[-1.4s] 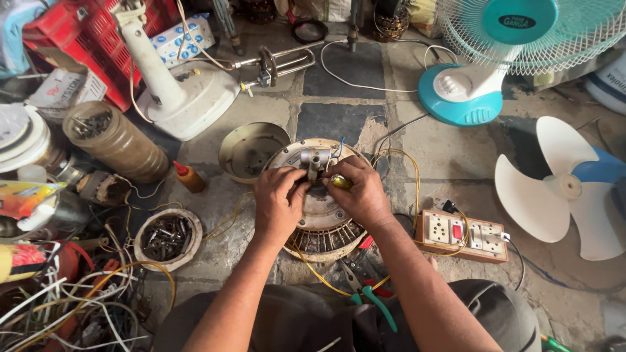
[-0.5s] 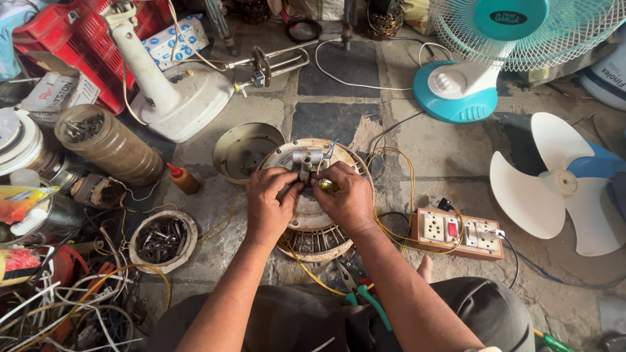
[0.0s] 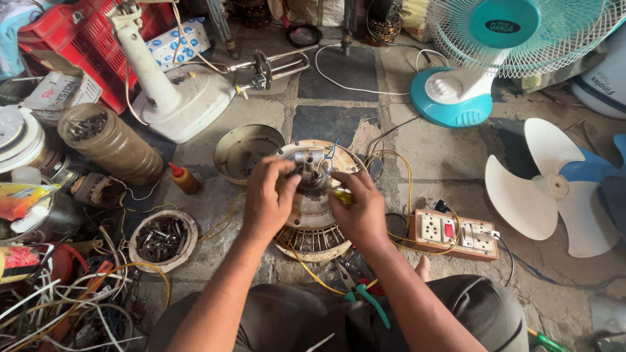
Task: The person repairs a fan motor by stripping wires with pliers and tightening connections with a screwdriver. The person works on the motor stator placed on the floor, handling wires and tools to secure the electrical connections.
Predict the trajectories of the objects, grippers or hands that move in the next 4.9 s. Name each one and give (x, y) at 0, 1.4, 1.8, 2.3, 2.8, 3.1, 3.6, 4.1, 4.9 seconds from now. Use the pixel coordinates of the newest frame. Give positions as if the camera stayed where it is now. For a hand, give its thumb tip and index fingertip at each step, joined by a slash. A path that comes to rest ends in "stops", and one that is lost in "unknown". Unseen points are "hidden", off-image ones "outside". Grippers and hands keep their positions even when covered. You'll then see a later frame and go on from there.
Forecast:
yellow tester screwdriver: (342, 197) (332, 193) (333, 195) (340, 194) (349, 177) (354, 167) (341, 156) (336, 158) (329, 173)
round ceiling fan motor: (313, 198) (328, 198) (327, 198) (321, 198) (311, 192) (311, 194) (313, 191) stops
left hand: (302, 178)/(293, 166) (324, 160)/(315, 151) (323, 160)/(314, 151) (319, 165)/(312, 152) (326, 189)/(317, 177) (320, 184)/(316, 181) (316, 193)/(312, 191) (316, 192)/(312, 189) (305, 187)/(304, 146)
right hand: (331, 192)/(334, 177) (343, 201)/(336, 196) (346, 196)/(340, 193) (354, 201)/(347, 198) (360, 186)/(357, 197) (339, 185)/(339, 168) (323, 179)/(329, 168) (320, 179)/(324, 173) (323, 186)/(321, 175)

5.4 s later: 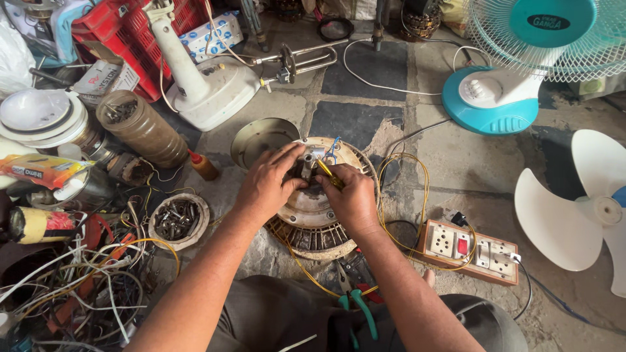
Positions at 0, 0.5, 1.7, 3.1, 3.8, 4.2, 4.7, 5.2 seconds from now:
yellow tester screwdriver: (328, 172) (320, 174) (332, 170) (333, 173) (333, 173) (334, 169) (344, 167) (348, 160)
left hand: (303, 184)/(302, 144) (302, 185)/(302, 145) (302, 186)/(297, 146) (304, 185)/(299, 146) (303, 186)/(297, 146) (303, 185)/(298, 147) (298, 175)/(315, 139) (308, 189)/(308, 175)

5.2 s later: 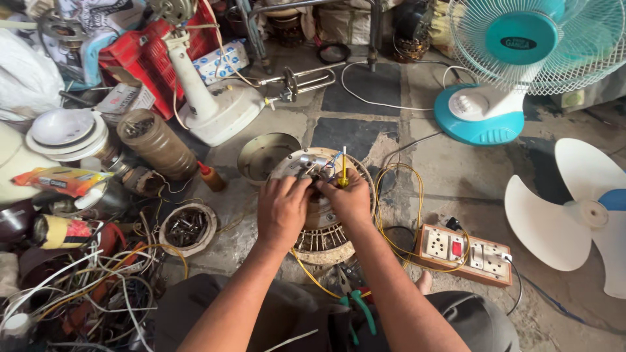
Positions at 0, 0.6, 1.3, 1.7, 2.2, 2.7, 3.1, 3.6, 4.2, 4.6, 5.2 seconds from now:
yellow tester screwdriver: (344, 169) (342, 167) (342, 167) (342, 167) (342, 166) (343, 167) (344, 170) (326, 185) stops
left hand: (307, 194)/(307, 181) (311, 192)/(308, 187) (304, 191)/(297, 171) (311, 186)/(301, 164) (312, 195)/(307, 179) (308, 193)/(309, 178) (300, 190)/(302, 172) (302, 193)/(299, 172) (309, 193)/(308, 187) (310, 191)/(307, 187) (302, 191)/(300, 176)
right hand: (319, 183)/(331, 182) (318, 184)/(334, 184) (321, 184)/(336, 176) (323, 185)/(334, 174) (322, 184)/(335, 176) (322, 181)/(335, 175) (320, 179)/(332, 176) (326, 192)/(324, 176) (320, 190)/(315, 171) (319, 190)/(317, 176) (321, 188)/(321, 178)

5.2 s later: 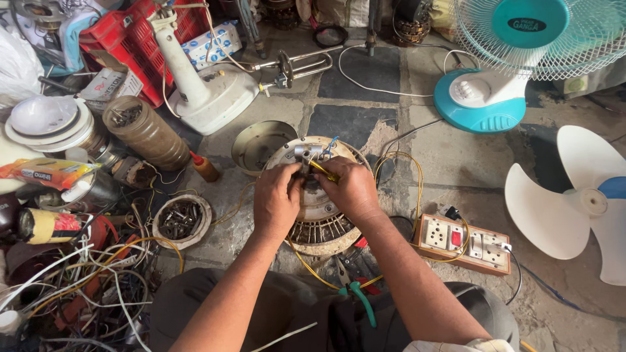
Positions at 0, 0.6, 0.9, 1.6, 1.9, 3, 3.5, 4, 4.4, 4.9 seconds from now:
left hand: (299, 180)/(297, 165) (300, 180)/(300, 168) (299, 181)/(299, 168) (299, 180)/(299, 167) (299, 180)/(298, 167) (298, 181)/(297, 167) (300, 169)/(298, 154) stops

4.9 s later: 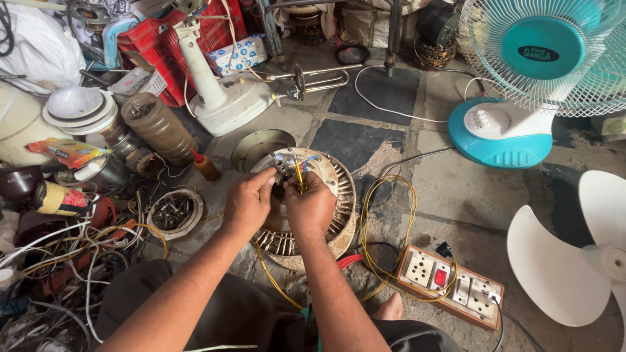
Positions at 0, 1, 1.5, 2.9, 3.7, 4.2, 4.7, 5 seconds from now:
yellow tester screwdriver: (299, 177) (302, 177) (308, 169) (312, 173) (309, 175) stops
left hand: (272, 179)/(274, 169) (274, 190)/(275, 172) (270, 197)/(267, 176) (277, 192)/(279, 157) (280, 191)/(277, 158) stops
right hand: (288, 184)/(293, 184) (289, 186)/(297, 186) (294, 185)/(303, 180) (299, 184)/(309, 182) (301, 182)/(303, 173) (296, 186)/(297, 177) stops

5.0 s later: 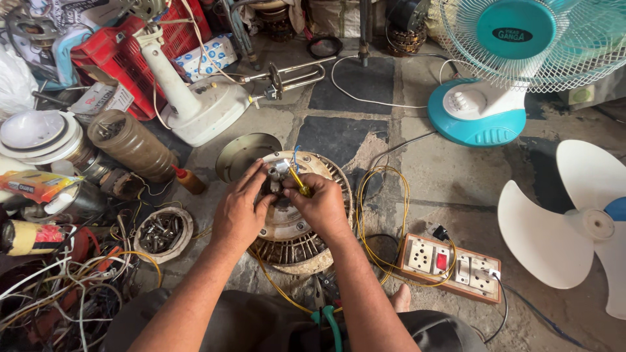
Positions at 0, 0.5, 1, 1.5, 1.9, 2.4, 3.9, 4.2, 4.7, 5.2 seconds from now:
yellow tester screwdriver: (297, 180) (300, 176) (300, 176) (301, 179) (302, 179) (304, 212) (292, 204) (296, 212) (322, 194) (312, 169)
left hand: (273, 198)/(265, 165) (272, 198)/(264, 166) (271, 198)/(263, 166) (271, 198)/(263, 168) (273, 198)/(263, 167) (280, 196)/(263, 170) (277, 196)/(259, 171) (277, 196)/(258, 171) (271, 199)/(261, 166) (280, 204)/(271, 199)
right hand: (286, 193)/(287, 184) (290, 186)/(294, 183) (287, 184)/(292, 181) (288, 187)/(291, 183) (289, 187)/(294, 186) (301, 219)/(304, 209) (297, 214)/(300, 208) (295, 219)/(300, 209) (313, 198)/(319, 197) (291, 187)/(300, 165)

